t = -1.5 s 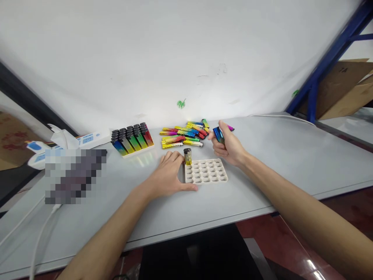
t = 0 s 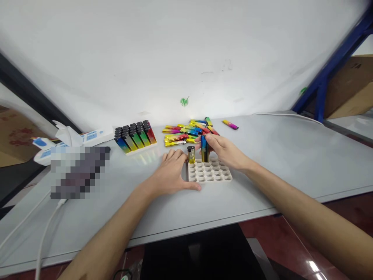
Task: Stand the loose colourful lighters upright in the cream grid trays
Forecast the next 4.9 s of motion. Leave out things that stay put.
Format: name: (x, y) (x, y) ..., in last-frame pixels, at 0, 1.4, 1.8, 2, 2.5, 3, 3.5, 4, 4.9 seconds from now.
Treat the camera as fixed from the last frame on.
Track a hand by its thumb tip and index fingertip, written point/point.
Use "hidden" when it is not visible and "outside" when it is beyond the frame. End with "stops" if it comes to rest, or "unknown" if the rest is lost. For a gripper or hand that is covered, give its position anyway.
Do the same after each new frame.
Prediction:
blue and yellow lighter: (205, 149) (200, 153) (201, 151) (201, 152) (199, 154) (196, 151) stops
red and yellow lighter: hidden hidden hidden hidden hidden (214, 132) (228, 133) stops
right hand: (206, 135)/(196, 145) (197, 150)/(199, 145) (198, 147)/(205, 143) (197, 149)/(206, 145) (196, 149)/(204, 152) (215, 137)/(219, 135) (224, 120)/(228, 124) (220, 119)/(220, 130) (223, 122)/(227, 141)

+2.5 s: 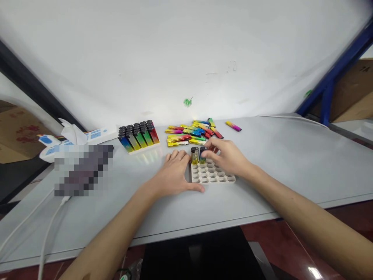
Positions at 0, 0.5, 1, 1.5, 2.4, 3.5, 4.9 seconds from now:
red and yellow lighter: hidden (217, 133) (232, 134) (230, 139) (231, 137) (207, 150) (207, 152)
right hand: (199, 150)/(207, 153) (217, 138)/(222, 136) (227, 121)/(231, 125) (224, 120)/(223, 132) (227, 123)/(231, 142) (203, 152)/(209, 146) (235, 131)/(238, 129)

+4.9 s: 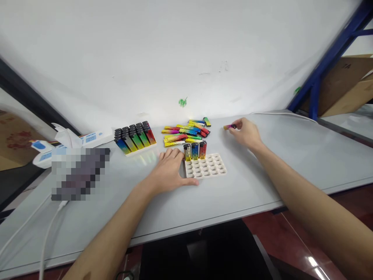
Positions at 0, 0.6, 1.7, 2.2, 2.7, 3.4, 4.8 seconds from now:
magenta and yellow lighter: (231, 127) (223, 132) (225, 135) (219, 138) (210, 146) stops
red and yellow lighter: (204, 133) (204, 133) (204, 133) (204, 133) (204, 133) (204, 133) (226, 132)
right hand: (230, 129)/(233, 127) (220, 123)/(218, 133) (222, 122)/(225, 139) (215, 126)/(212, 138) (206, 144)/(209, 142) (212, 138)/(209, 131) (224, 118)/(223, 134)

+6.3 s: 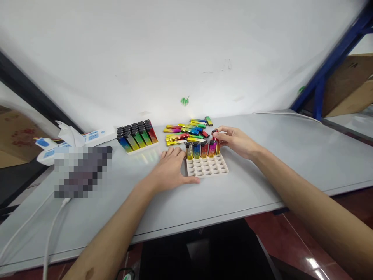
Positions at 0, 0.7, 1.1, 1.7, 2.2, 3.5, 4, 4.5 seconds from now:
red and yellow lighter: (203, 134) (203, 134) (203, 134) (207, 133) (214, 134) (226, 131) (225, 135) (231, 131)
left hand: (202, 181)/(186, 164) (201, 179)/(186, 161) (201, 180)/(187, 160) (200, 178)/(189, 156) (200, 179)/(189, 157) (200, 180)/(185, 163) stops
right hand: (212, 134)/(213, 137) (214, 129)/(213, 141) (209, 137)/(212, 136) (211, 140)/(205, 136) (216, 135)/(219, 132) (223, 117)/(224, 135) (219, 120)/(222, 130) (228, 121)/(233, 134)

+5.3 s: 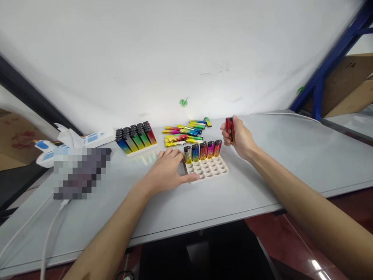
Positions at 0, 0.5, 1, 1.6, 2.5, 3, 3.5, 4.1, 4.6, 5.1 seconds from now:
red and yellow lighter: (230, 130) (227, 126) (191, 160) (185, 157) stops
blue and yellow lighter: hidden hidden hidden hidden (210, 125) (224, 133) (222, 131) (227, 131) (226, 132) (230, 128)
left hand: (199, 176)/(185, 166) (185, 164)/(184, 165) (187, 165)/(186, 165) (193, 161)/(190, 157) (195, 163)/(187, 162) (193, 164)/(188, 159) (192, 163)/(185, 159) (190, 160)/(186, 150) (193, 164)/(183, 163) (191, 164)/(184, 163)
right hand: (231, 112)/(223, 129) (230, 116)/(231, 111) (190, 164)/(191, 159) (200, 147)/(197, 144) (209, 119)/(213, 119) (224, 122)/(216, 130) (217, 120)/(218, 129) (224, 119)/(228, 133) (222, 122)/(227, 134) (225, 111)/(224, 122)

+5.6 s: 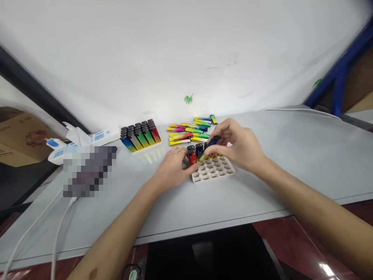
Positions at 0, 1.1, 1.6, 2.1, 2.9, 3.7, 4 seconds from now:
blue and yellow lighter: (209, 148) (197, 157) stops
green and yellow lighter: (201, 135) (201, 135) (204, 137) (233, 131) (230, 127) (226, 133) (227, 132)
left hand: (197, 164)/(191, 160) (200, 166)/(193, 158) (201, 169)/(198, 153) (200, 167)/(196, 153) stops
right hand: (204, 150)/(213, 137) (215, 135)/(210, 132) (212, 139)/(215, 140) (229, 114)/(228, 120) (229, 113)/(226, 131) (226, 123)/(229, 139) (226, 123)/(229, 139)

